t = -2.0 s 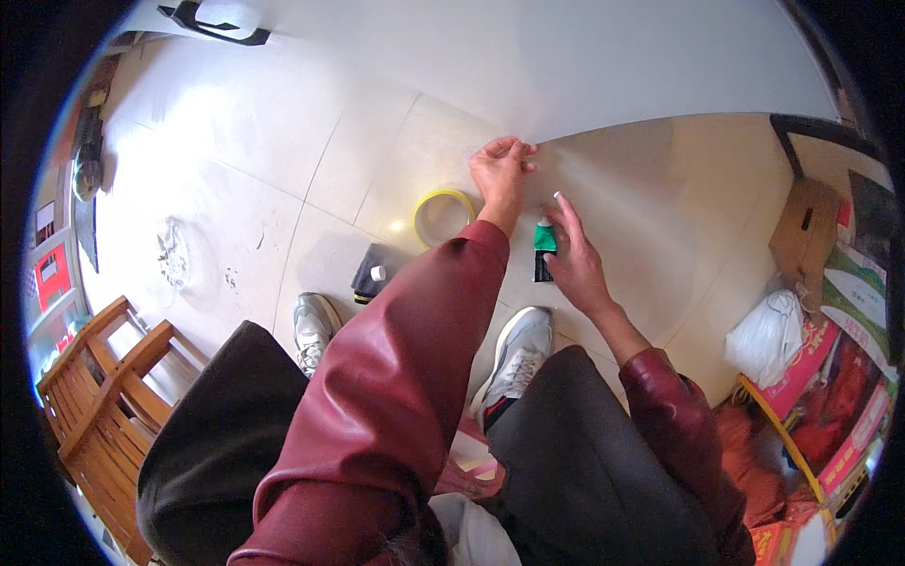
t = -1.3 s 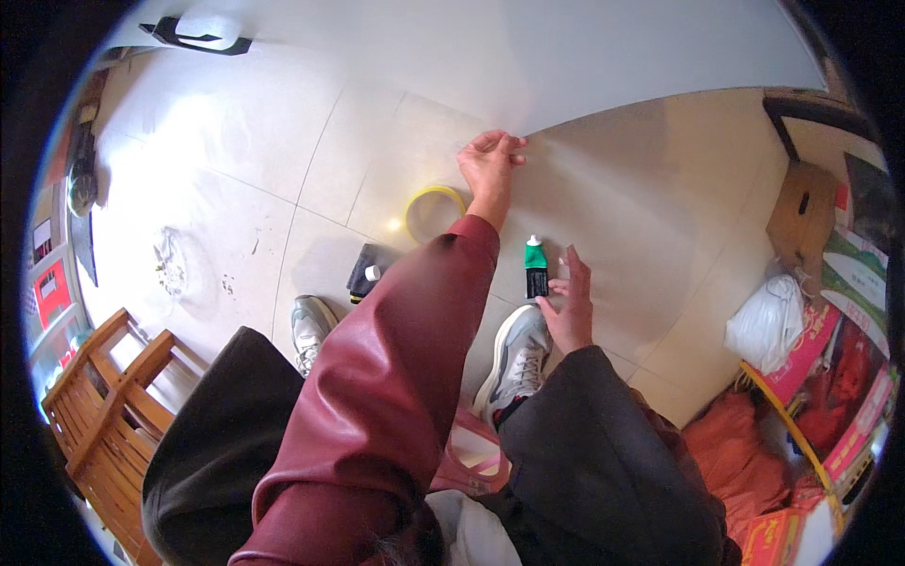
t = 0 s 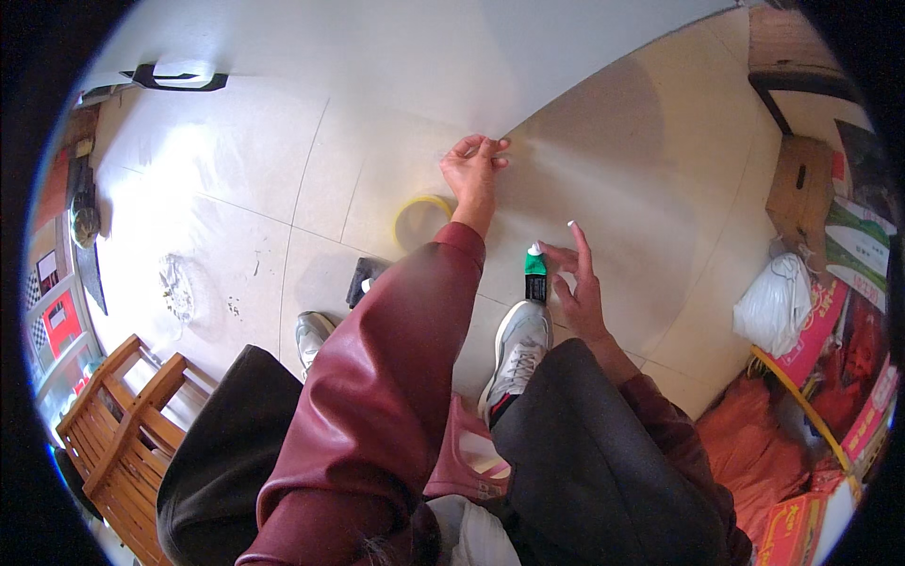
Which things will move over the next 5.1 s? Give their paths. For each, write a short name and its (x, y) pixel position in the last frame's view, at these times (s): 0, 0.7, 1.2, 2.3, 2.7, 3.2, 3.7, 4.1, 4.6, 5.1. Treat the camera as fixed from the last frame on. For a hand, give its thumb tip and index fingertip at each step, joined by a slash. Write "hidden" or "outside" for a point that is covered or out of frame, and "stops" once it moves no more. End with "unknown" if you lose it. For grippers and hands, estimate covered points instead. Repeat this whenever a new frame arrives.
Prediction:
right hand: (552, 273)/(576, 224) (566, 274)/(569, 226) (554, 274)/(540, 243) (580, 257)/(561, 239) (566, 270)/(552, 260) (572, 277)/(573, 272) (543, 310)/(536, 296) (534, 311)/(526, 300) (531, 324)/(527, 308) (584, 289)/(578, 278)

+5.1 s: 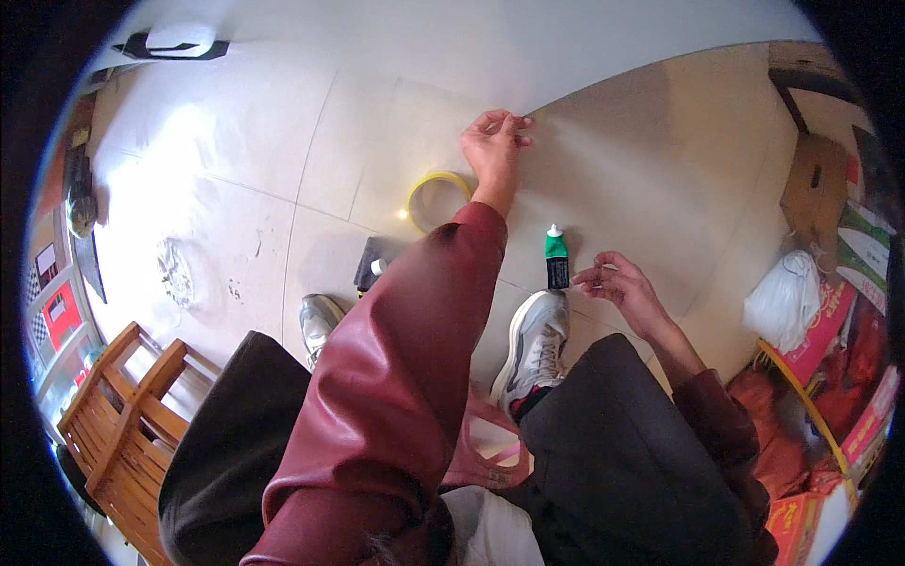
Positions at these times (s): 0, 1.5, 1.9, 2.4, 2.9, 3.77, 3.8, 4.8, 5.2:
yellow tape roll: (438, 202) (438, 202) (438, 202) (438, 202) (438, 202) (438, 202) (438, 202) (460, 217) (520, 265)
left hand: (515, 115)/(515, 115) (520, 113)/(518, 122) (520, 114)/(518, 121) (512, 114)/(510, 121) (501, 111)/(507, 116) (495, 115)/(496, 112) (495, 114)/(496, 112) (476, 250)/(477, 201) (510, 288)/(510, 254)
right hand: (603, 275)/(596, 264) (520, 219)/(505, 177) (517, 216)/(514, 183) (539, 192)/(533, 182) (535, 183)/(529, 174) (493, 226)/(504, 198) (494, 225)/(504, 198) (509, 233)/(513, 227) (603, 237)/(611, 234)

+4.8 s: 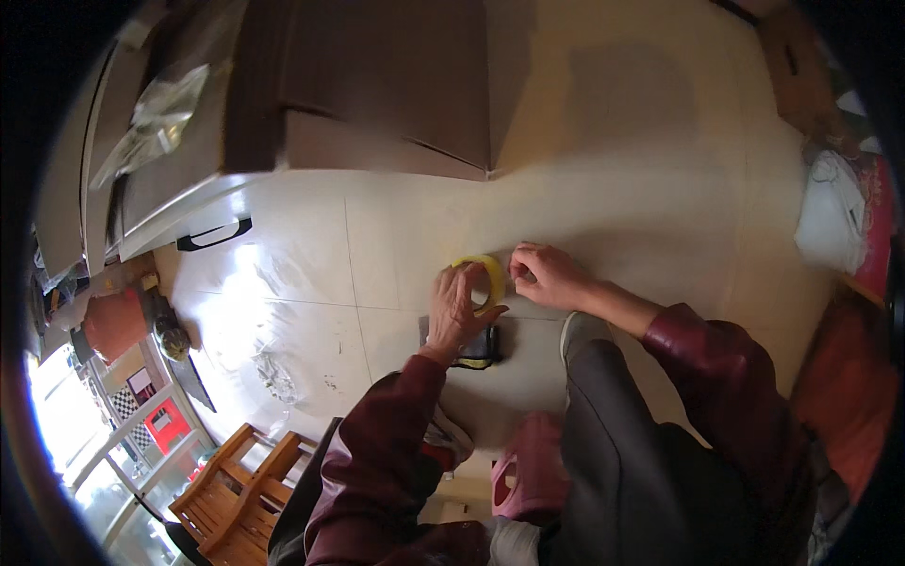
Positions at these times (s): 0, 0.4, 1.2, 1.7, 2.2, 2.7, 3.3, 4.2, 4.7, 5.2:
yellow tape roll: (479, 280) (526, 306) (336, 443) (312, 424) (346, 301) (336, 270) (350, 257) stops
strip of clear yellowish tape: hidden hidden hidden hidden hidden hidden hidden (492, 215) (490, 205) (484, 196)
left hand: (501, 302)/(483, 264) (523, 327)/(513, 300) (385, 484)/(382, 490) (297, 432)/(286, 427) (378, 306)/(338, 293) (362, 279)/(340, 264) (444, 561)/(421, 513) (421, 227)/(429, 222) (431, 218)/(422, 216) (423, 211)/(419, 209)
right hand: (520, 279)/(523, 273) (583, 255)/(588, 250) (852, 385)/(866, 367) unknown

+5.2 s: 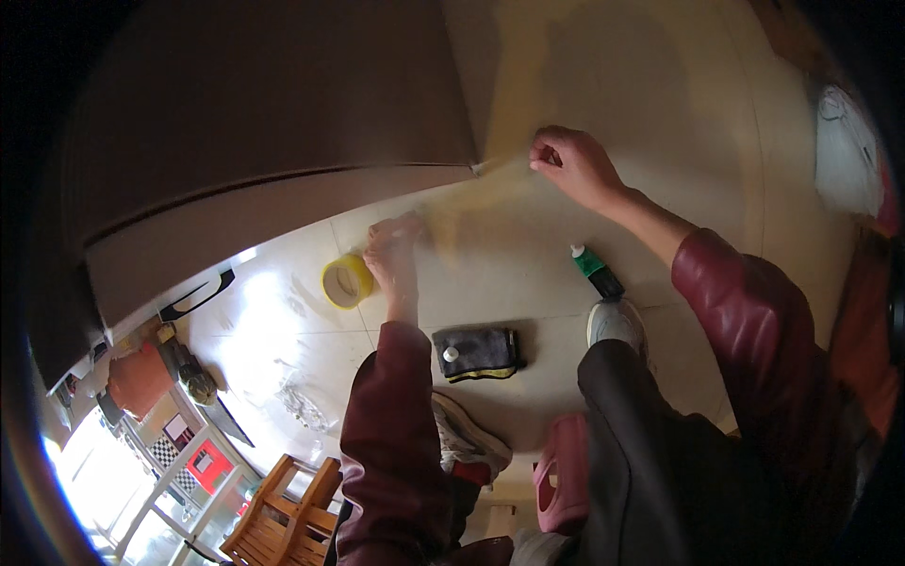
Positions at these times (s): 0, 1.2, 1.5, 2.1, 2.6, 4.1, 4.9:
left hand: (415, 219)/(410, 218) (403, 197)/(396, 197) (403, 194)/(393, 191) (405, 193)/(400, 189) (396, 199)/(383, 196) stops
right hand: (539, 161)/(545, 157) (533, 126)/(534, 124) (524, 114)/(520, 113) (476, 104)/(468, 100) (465, 83)/(466, 77) (517, 61)/(486, 65) (512, 93)/(482, 105)

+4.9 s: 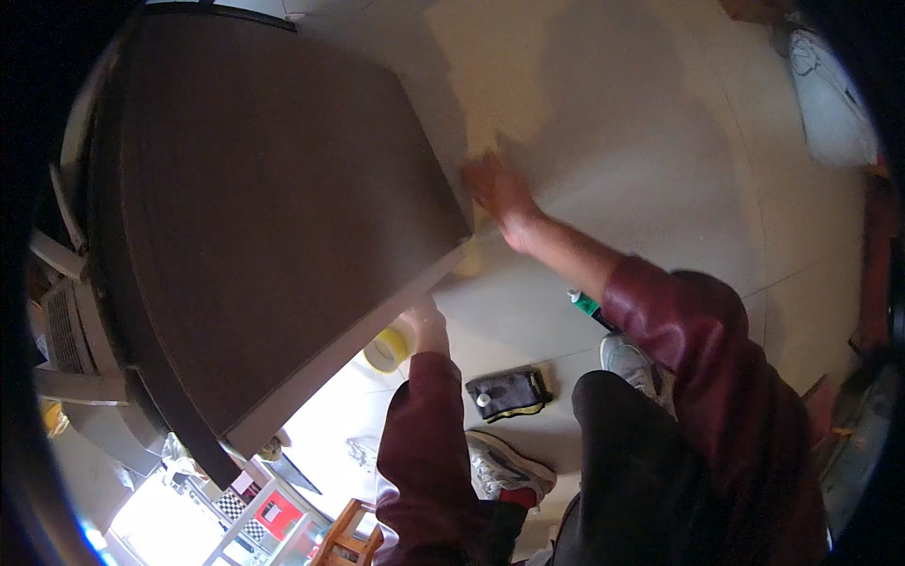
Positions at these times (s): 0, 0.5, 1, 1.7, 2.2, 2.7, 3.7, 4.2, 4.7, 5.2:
strip of clear yellowish tape: (470, 256) (461, 267) (475, 259) (485, 215) hidden hidden hidden hidden hidden hidden
left hand: (415, 267)/(395, 265) (411, 272)/(407, 267) (427, 265)/(418, 261) (435, 236)/(432, 236) (437, 239)/(433, 238) (436, 236)/(433, 237) (471, 237)/(450, 231) (439, 258)/(396, 263) (499, 259)/(458, 242) (487, 240)/(441, 240)
right hand: (480, 161)/(461, 174) (491, 208)/(467, 242) (502, 197)/(498, 227) (501, 208)/(509, 195) (484, 199)/(499, 185) (471, 207)/(477, 189) (497, 172)/(490, 154) (480, 203)/(485, 186) (471, 210)/(478, 190) (484, 212)/(479, 192)

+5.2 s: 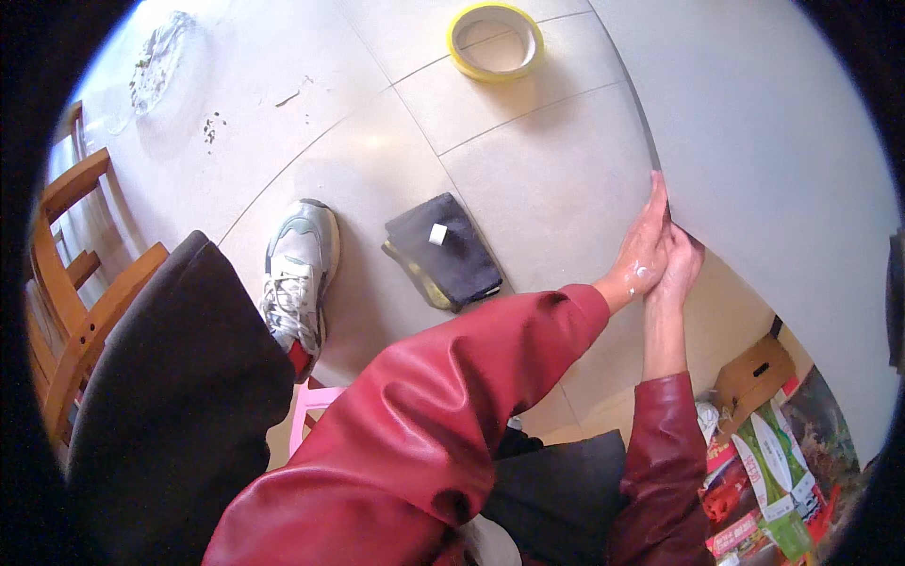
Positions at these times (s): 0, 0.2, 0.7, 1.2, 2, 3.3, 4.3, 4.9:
green and black glue tube: (582, 324) (582, 324) (582, 324) (582, 324) (582, 324) hidden (584, 289) (629, 493)
left hand: (662, 229)/(659, 168) (653, 224)/(655, 163) (617, 152)/(619, 108) (583, 131)/(624, 113) (620, 112)/(630, 149) (581, 68)/(601, 94) (385, 251)/(385, 237) (631, 478)/(650, 434)
right hand: (674, 217)/(679, 203) (701, 208)/(700, 194) (729, 286)/(725, 259) (633, 241)/(656, 213) (736, 241)/(718, 219) (726, 230)/(693, 184) (571, 285)/(583, 286) (645, 450)/(628, 427)

